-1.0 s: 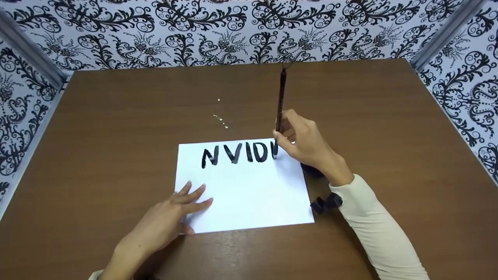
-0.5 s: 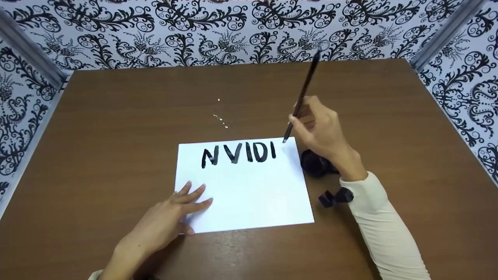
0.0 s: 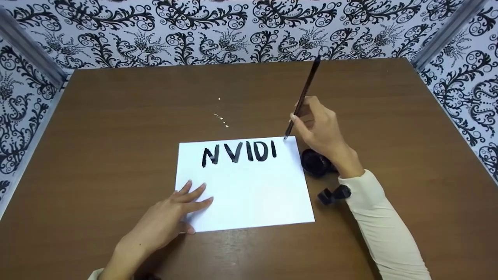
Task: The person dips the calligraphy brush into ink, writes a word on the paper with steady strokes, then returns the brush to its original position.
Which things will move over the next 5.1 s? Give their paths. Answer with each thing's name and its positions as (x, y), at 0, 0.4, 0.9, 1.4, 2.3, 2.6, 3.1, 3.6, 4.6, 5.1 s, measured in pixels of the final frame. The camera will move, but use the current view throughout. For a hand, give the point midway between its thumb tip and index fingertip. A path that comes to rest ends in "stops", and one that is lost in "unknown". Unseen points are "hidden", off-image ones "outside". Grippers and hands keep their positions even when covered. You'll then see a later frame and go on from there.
dark brown calligraphy brush: (303, 97) (298, 101) (294, 104) (287, 109) (300, 99) (300, 100) (299, 103) (298, 104) (302, 99) (298, 102)
right hand: (296, 113) (292, 117) (289, 120) (284, 126) (294, 117) (294, 116) (293, 119) (294, 122) (296, 120) (292, 121)

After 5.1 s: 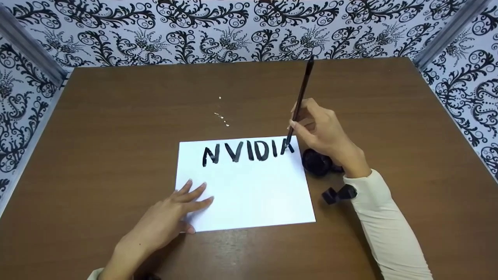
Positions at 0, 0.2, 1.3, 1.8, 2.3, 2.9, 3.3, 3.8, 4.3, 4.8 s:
dark brown calligraphy brush: (300, 102) (300, 102) (301, 102) (299, 103) (293, 105) (288, 108) (323, 88) (362, 90) (344, 137) (336, 148)
right hand: (293, 120) (294, 120) (296, 119) (296, 120) (290, 122) (285, 124) (311, 110) (353, 105) (344, 133) (335, 144)

